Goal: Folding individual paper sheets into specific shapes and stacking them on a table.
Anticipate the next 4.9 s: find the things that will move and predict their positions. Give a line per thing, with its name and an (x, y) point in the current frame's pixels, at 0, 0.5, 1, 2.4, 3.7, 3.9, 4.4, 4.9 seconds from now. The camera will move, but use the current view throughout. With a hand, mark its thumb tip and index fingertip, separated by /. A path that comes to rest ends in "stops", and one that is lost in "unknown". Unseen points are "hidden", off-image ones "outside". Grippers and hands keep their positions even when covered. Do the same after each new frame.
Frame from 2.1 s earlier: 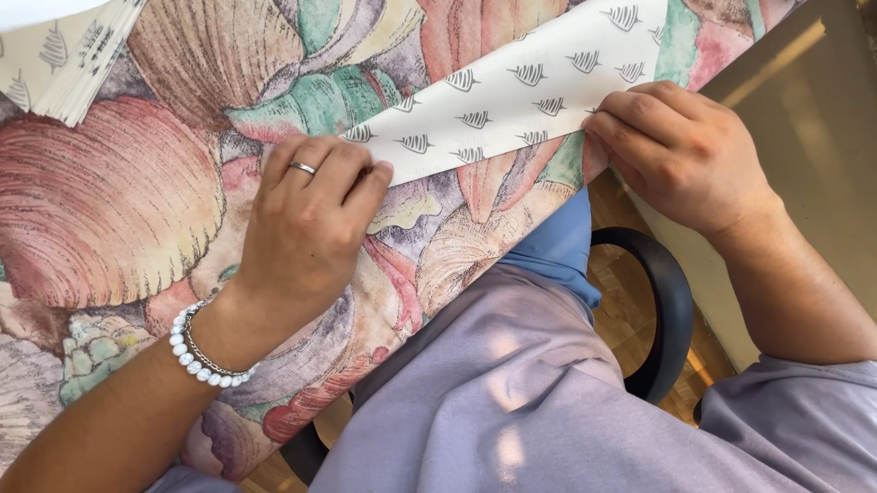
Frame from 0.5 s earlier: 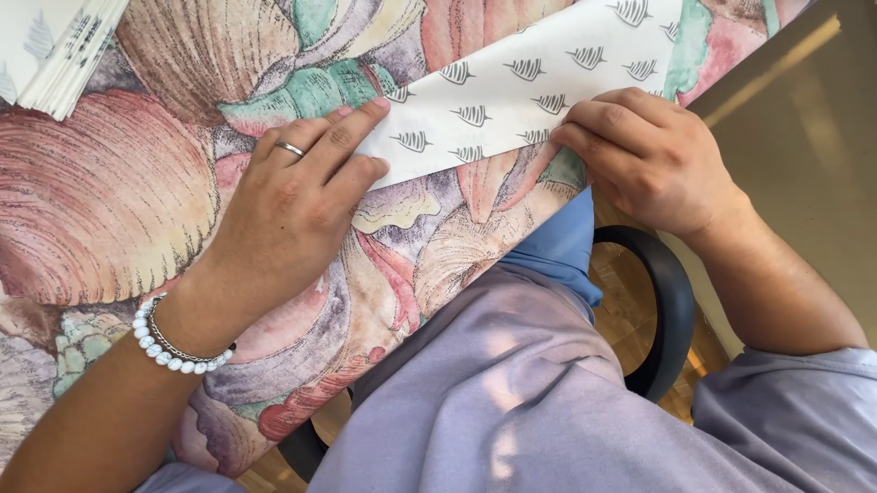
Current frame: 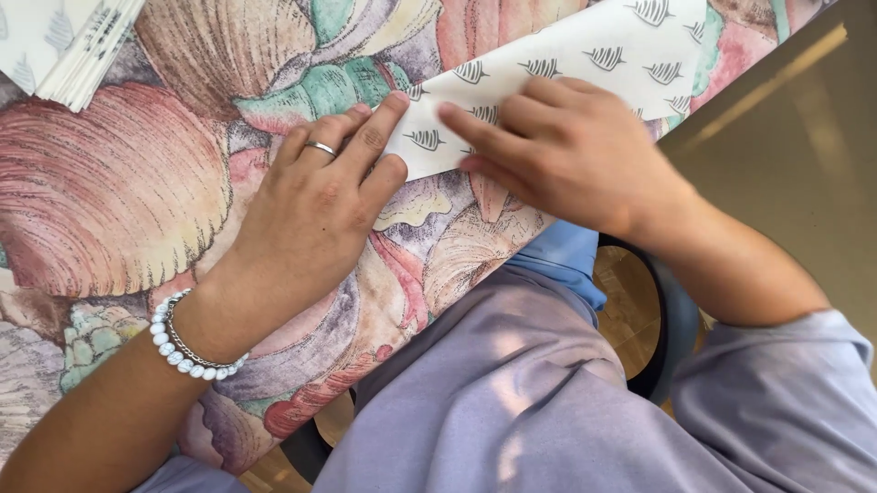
folded leaf-print paper sheet: (528, 75) (502, 89) (522, 82) (563, 38) (506, 112) (488, 141) (536, 218) (447, 179)
left hand: (375, 179)/(386, 173) (347, 180)/(402, 165) (399, 170)/(441, 169) (416, 171)/(471, 119) (424, 151)/(427, 115) (443, 173)/(405, 173) (431, 275)/(404, 300) (284, 260)/(296, 243)
right hand: (462, 159)/(449, 108) (584, 31)/outside (591, 127)/(565, 121) (470, 161)/(451, 72) (480, 79)/(488, 58) (480, 135)/(502, 118) (652, 197)/(632, 199) (848, 32)/(854, 41)

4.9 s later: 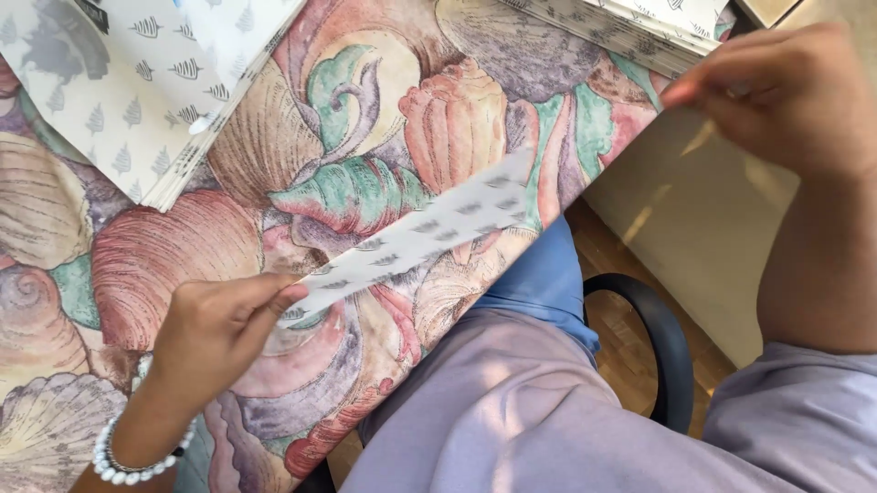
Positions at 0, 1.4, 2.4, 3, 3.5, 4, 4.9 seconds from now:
folded leaf-print paper sheet: (418, 236) (461, 1) outside hidden hidden hidden hidden
stack of folded leaf-print papers: (630, 25) (630, 25) outside outside outside outside outside
left hand: (297, 305)/(306, 291) outside (517, 35)/outside (487, 21)/outside outside unknown
right hand: (667, 107)/(673, 111) outside (577, 48)/outside (568, 48)/outside outside outside outside

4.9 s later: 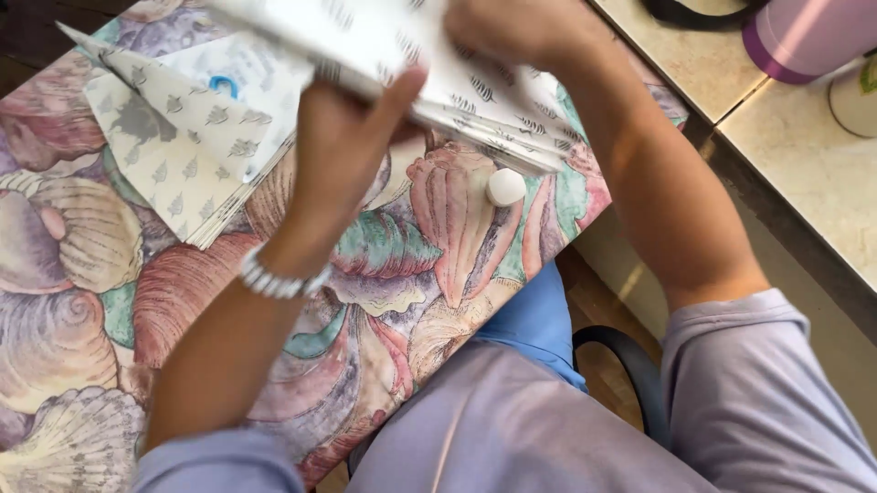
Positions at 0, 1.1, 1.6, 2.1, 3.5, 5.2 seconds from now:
stack of folded leaf-print papers: (411, 62) (380, 185) (382, 184) (379, 171) (396, 171) (560, 34)
left hand: (429, 87)/(420, 113) (354, 242)/(326, 192) (345, 230)/(340, 146) (351, 242)/(378, 212) (327, 216)/(333, 201) (597, 20)/outside
right hand: (448, 39)/(454, 53) (432, 210)/(369, 140) (437, 211)/(376, 139) (428, 196)/(417, 192) (471, 180)/(467, 196) unknown

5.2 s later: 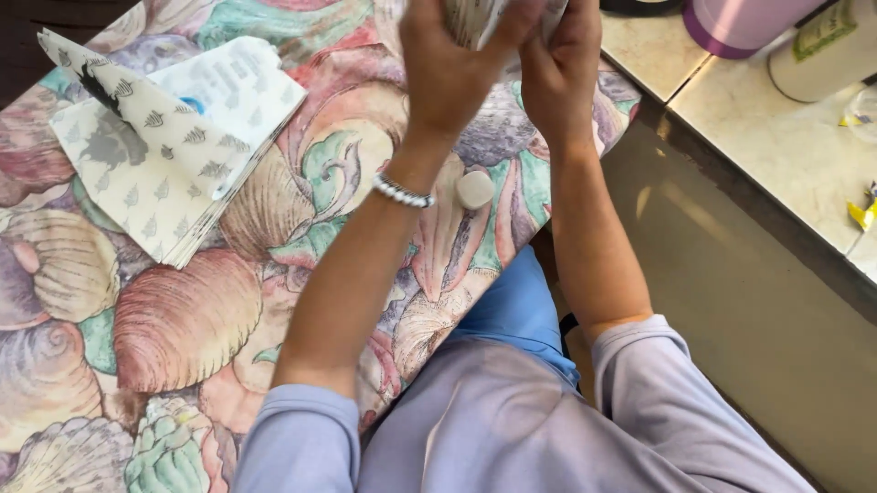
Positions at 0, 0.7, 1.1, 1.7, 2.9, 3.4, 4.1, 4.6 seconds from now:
stack of folded leaf-print papers: (493, 19) (537, 21) (509, 53) (515, 72) (502, 67) (515, 66) stops
small white rounded container: (474, 189) (474, 189) (474, 189) (474, 189) (539, 62) (524, 66) stops
thin white paper sheet with dark logo: (192, 116) (192, 116) (192, 116) (192, 116) (192, 116) (192, 116) (165, 158) (157, 163)
left hand: (527, 3)/outside (549, 23)/(506, 47) (516, 13)/(504, 49) (469, 72)/(501, 47) (444, 107)/(493, 57) (117, 242)/(94, 240) (192, 236)/(155, 224) (198, 239)/(157, 235)

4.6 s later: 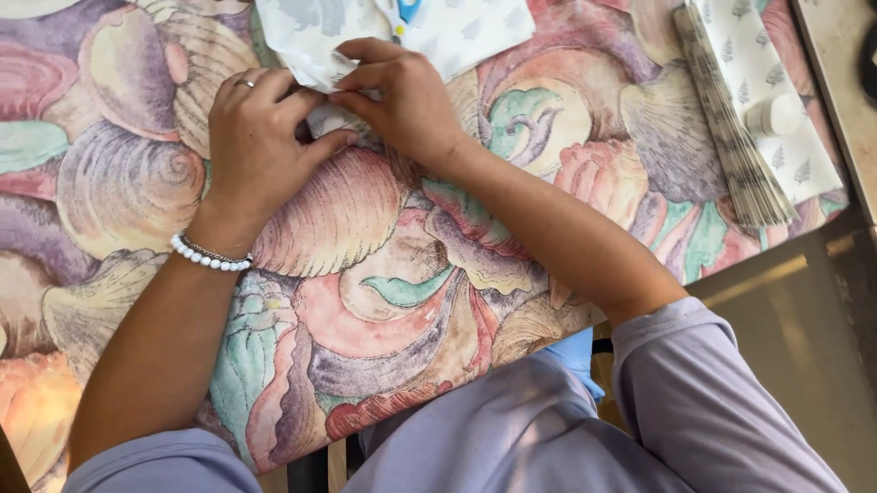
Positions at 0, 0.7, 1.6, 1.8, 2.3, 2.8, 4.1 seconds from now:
blue and white scissors: (401, 19) (401, 19) (333, 20) (335, 36) (372, 48) (457, 76) (457, 76)
thin white paper sheet with dark logo: (370, 30) (358, 44) (254, 93) (159, 124) (458, 142) (598, 191) (575, 170)
left hand: (358, 130)/(320, 105) (316, 77)/(313, 86) (198, 96)/(190, 73) (40, 176)/(38, 166) (359, 167)/(362, 111) (535, 218)/(535, 174) (495, 168)/(509, 158)
right hand: (333, 98)/(333, 87) (332, 102)/(346, 85) (340, 58)/(329, 46) (344, 45)/(331, 34) (599, 192)/(602, 139) (870, 278)/(717, 157) (678, 205)/(720, 196)

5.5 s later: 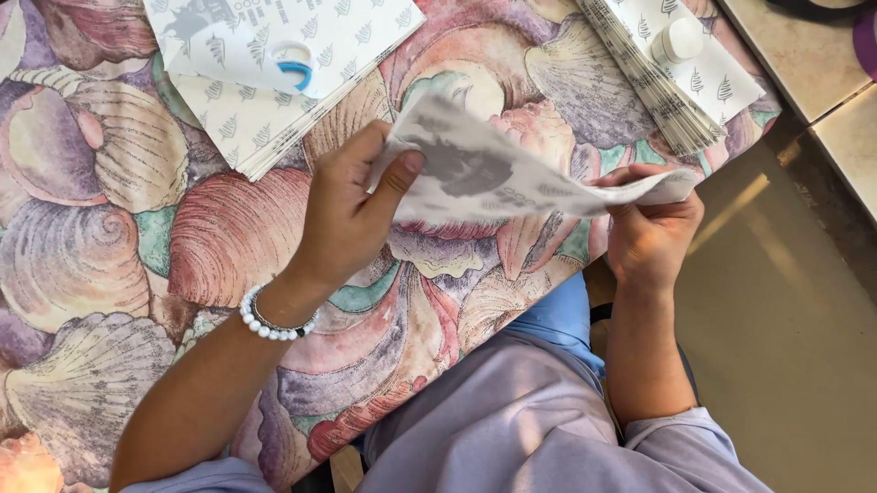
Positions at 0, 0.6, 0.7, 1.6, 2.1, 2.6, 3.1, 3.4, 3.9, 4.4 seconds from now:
thin white paper sheet with dark logo: (507, 171) (514, 138) (519, 135) (492, 136) (481, 121) (489, 113) (472, 111) (446, 96) (495, 231) (501, 234)
left hand: (406, 157)/(413, 162) (421, 150)/(432, 157) (416, 137)/(424, 157) (366, 118)/(380, 133) (348, 115)/(363, 135) (356, 112)/(368, 132) (349, 111)/(363, 129) (339, 110)/(358, 126) (378, 209)/(385, 228) (442, 138)/(443, 140)
right hand: (600, 183)/(634, 169) (597, 171)/(627, 165) (599, 170)/(632, 161) (584, 185)/(617, 156) (562, 180)/(580, 155) (558, 186)/(577, 159) (603, 134)/(699, 65) (514, 50)/(524, 17) (545, 141)/(548, 144) (509, 150)/(510, 148)

